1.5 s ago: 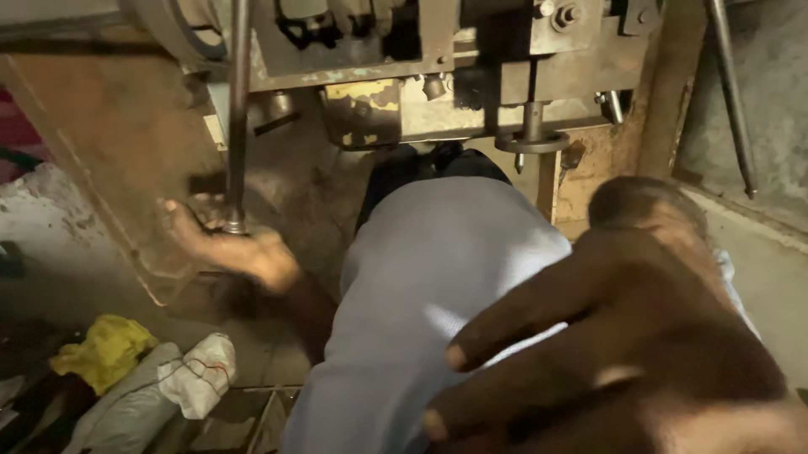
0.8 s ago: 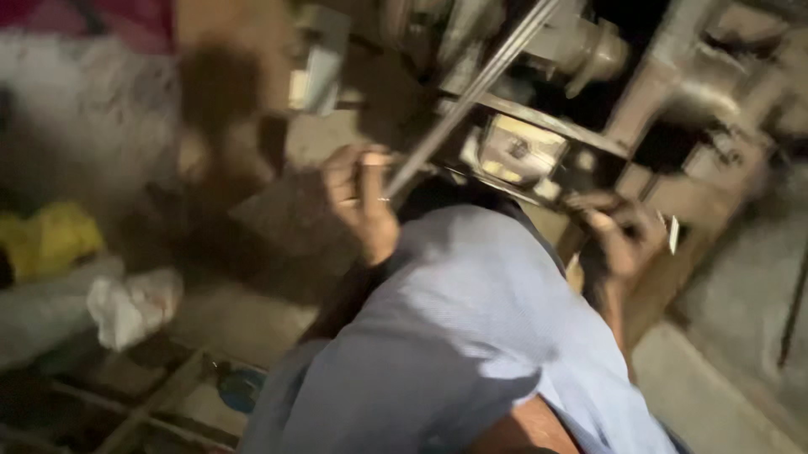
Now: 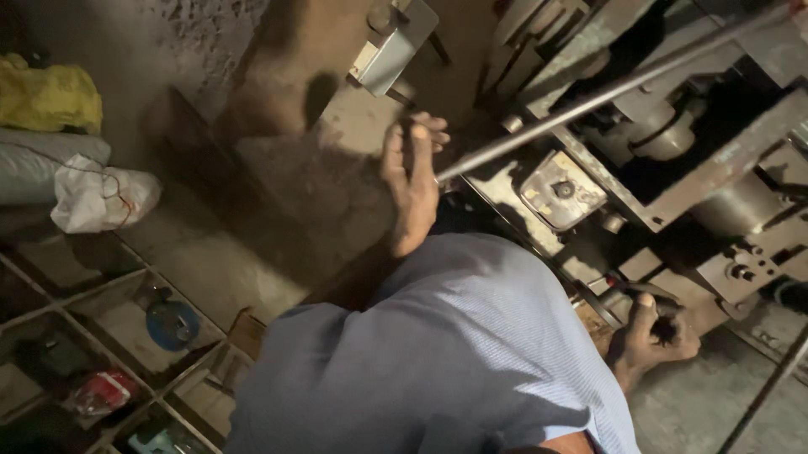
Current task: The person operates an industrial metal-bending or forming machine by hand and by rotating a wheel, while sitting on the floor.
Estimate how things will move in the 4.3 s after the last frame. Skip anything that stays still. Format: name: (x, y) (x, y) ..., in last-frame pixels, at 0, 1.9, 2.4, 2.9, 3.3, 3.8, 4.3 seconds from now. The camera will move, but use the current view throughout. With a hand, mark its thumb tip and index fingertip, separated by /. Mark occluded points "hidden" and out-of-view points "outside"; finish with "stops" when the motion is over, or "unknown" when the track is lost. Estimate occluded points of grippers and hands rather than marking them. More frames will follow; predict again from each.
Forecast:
long steel lever with knob end: (606, 95) hidden hidden (470, 21) (467, 27) (483, 59) (208, 113)
steel lever with round hub: (773, 385) (592, 269) (598, 286) (602, 314) (607, 318) (622, 327) (645, 121)
metal handwheel: (641, 303) (487, 209) stops
right hand: (648, 295)/(644, 306) (587, 254)/(578, 256) (594, 275)/(581, 276) (597, 293)/(589, 296) (596, 294)/(603, 312) (608, 306)/(623, 321) (619, 93)/(651, 90)

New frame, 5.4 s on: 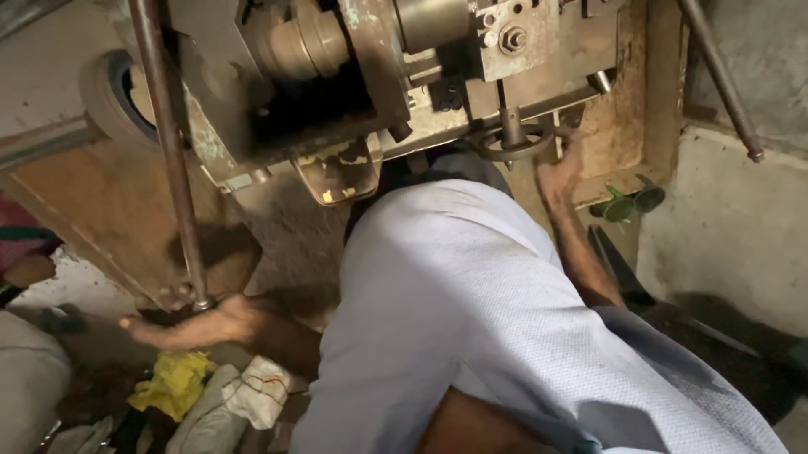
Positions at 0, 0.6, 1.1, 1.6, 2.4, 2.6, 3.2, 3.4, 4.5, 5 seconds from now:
long steel lever with knob end: (169, 139) (174, 145) (180, 143) (179, 140) (191, 130) (193, 130) (198, 129) (194, 129) (188, 124) hidden
metal handwheel: (515, 141) (519, 149) (516, 157) (518, 154) (530, 148) (531, 148) (530, 158) (529, 155) (531, 150) (522, 155)
left hand: (226, 302)/(139, 330) (201, 289)/(139, 324) (204, 301)/(129, 339) (180, 302)/(120, 322) (196, 271)/(150, 301) (202, 274)/(147, 300) (235, 290)/(151, 304) (209, 284)/(147, 300) (238, 292)/(147, 299) unknown
right hand: (538, 145)/(558, 125) (477, 168)/(481, 175) (487, 177)/(485, 184) (541, 174)/(541, 174) (542, 160)/(521, 171) (576, 153)/(540, 164) (590, 153)/(548, 179) (594, 148)/(552, 175) (492, 153)/(498, 172) (500, 167)/(505, 163)

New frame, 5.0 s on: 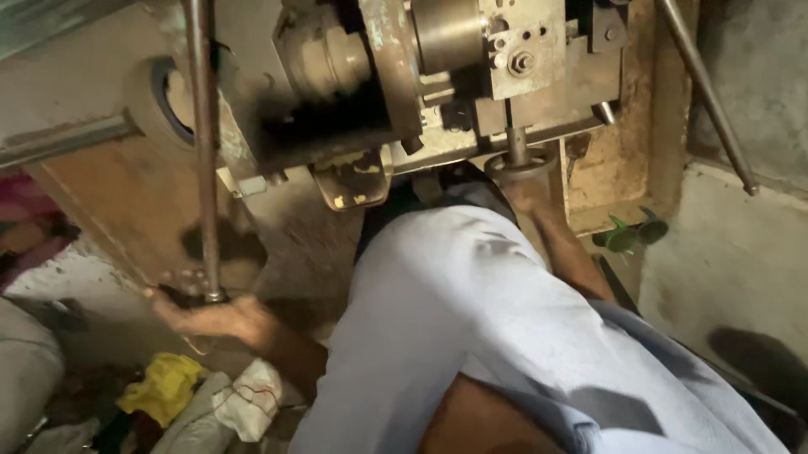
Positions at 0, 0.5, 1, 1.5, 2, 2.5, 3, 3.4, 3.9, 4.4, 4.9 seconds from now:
right hand: (500, 179)/(506, 175) (528, 176)/(543, 180) (534, 188)/(525, 193) (563, 162)/(538, 182) (583, 159)/(554, 189) (584, 147)/(557, 180) (520, 171)/(522, 177) (514, 179)/(521, 177) (535, 185)/(532, 190) (565, 160)/(542, 184) (585, 153)/(556, 183)

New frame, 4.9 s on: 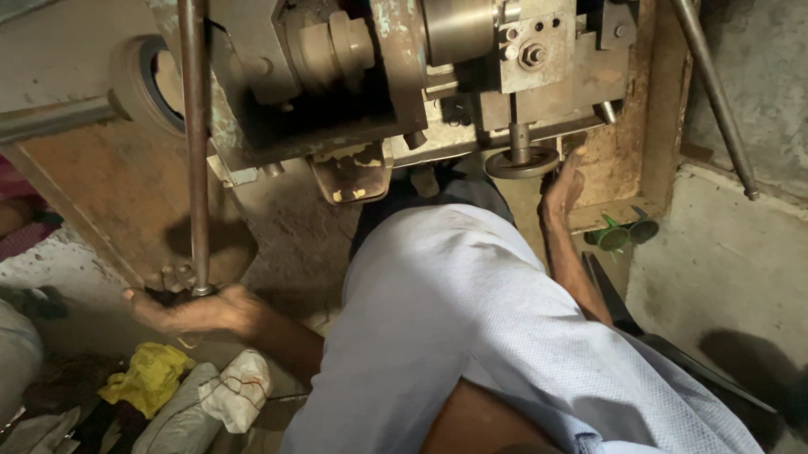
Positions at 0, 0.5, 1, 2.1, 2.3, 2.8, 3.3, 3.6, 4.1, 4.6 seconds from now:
left hand: (233, 289)/(139, 301) (223, 298)/(137, 304) (172, 313)/(146, 292) (133, 315)/(133, 295) (121, 302)/(142, 287) (128, 300)/(149, 283) (191, 289)/(136, 296) (246, 288)/(163, 295) (124, 311)/(119, 287) (217, 294)/(130, 298)
right hand: (582, 150)/(552, 179) (484, 175)/(493, 187) (499, 174)/(508, 180) (567, 156)/(542, 186) (575, 157)/(545, 185) (574, 152)/(550, 185) (530, 172)/(528, 176) (500, 175)/(507, 182) (525, 186)/(517, 188) (553, 165)/(531, 189)

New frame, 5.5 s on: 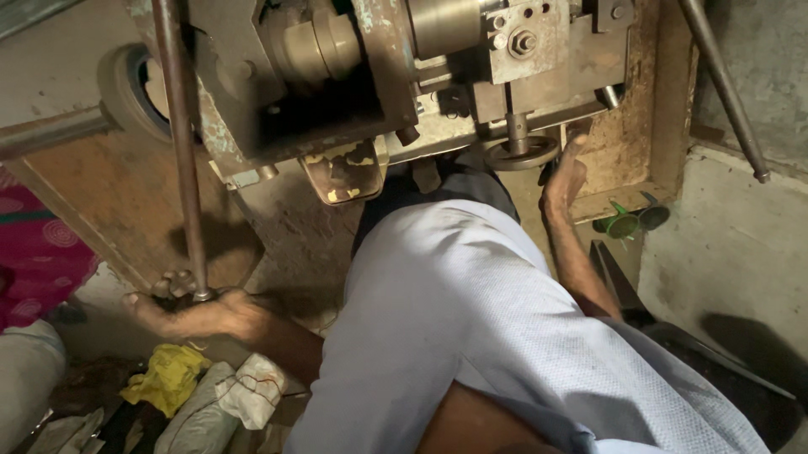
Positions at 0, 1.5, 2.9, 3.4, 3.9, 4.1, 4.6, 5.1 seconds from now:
left hand: (200, 302)/(146, 297) (225, 292)/(132, 307) (238, 294)/(146, 299) (244, 293)/(155, 297) (229, 295)/(133, 306) (227, 299)/(132, 304) (128, 308)/(134, 293) (221, 298)/(134, 302)
right hand: (581, 138)/(551, 173) (503, 169)/(499, 175) (487, 165)/(491, 179) (495, 172)/(498, 176) (515, 176)/(509, 171) (497, 175)/(500, 171) (566, 147)/(542, 180) (576, 144)/(547, 171)

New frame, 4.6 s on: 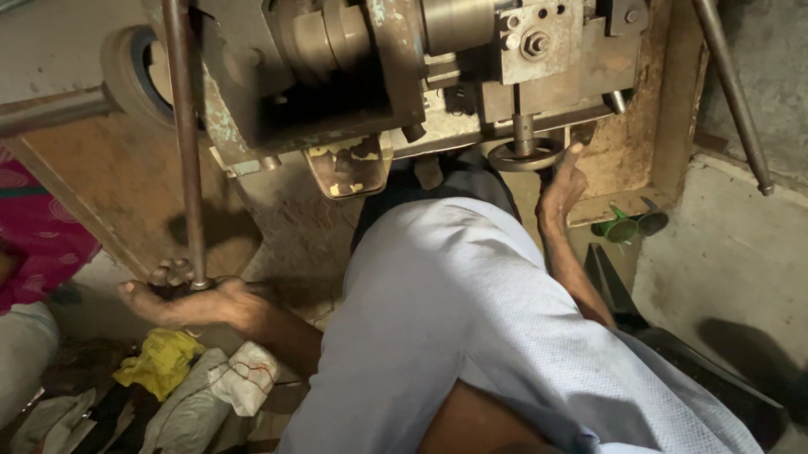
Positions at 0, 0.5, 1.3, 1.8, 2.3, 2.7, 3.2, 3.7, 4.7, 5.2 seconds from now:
long steel lever with knob end: (187, 129) (188, 132) (197, 130) (195, 131) (196, 133) (190, 137) (200, 139) (192, 132) (188, 140) (191, 139)
left hand: (131, 295)/(137, 279) (226, 288)/(138, 288) (233, 283)/(146, 297) (238, 284)/(142, 296) (228, 287)/(138, 296) (145, 306)/(117, 289) (175, 297)/(136, 283) (216, 283)/(149, 293) (137, 303)/(127, 283) (139, 303)/(130, 279)
right hand: (578, 147)/(551, 180) (588, 145)/(557, 171) (508, 177)/(505, 183) (508, 177)/(508, 171) (550, 156)/(532, 179) (589, 147)/(562, 181) (505, 167)/(511, 181) (505, 181)/(511, 176) (560, 160)/(536, 167) (588, 148)/(558, 178)

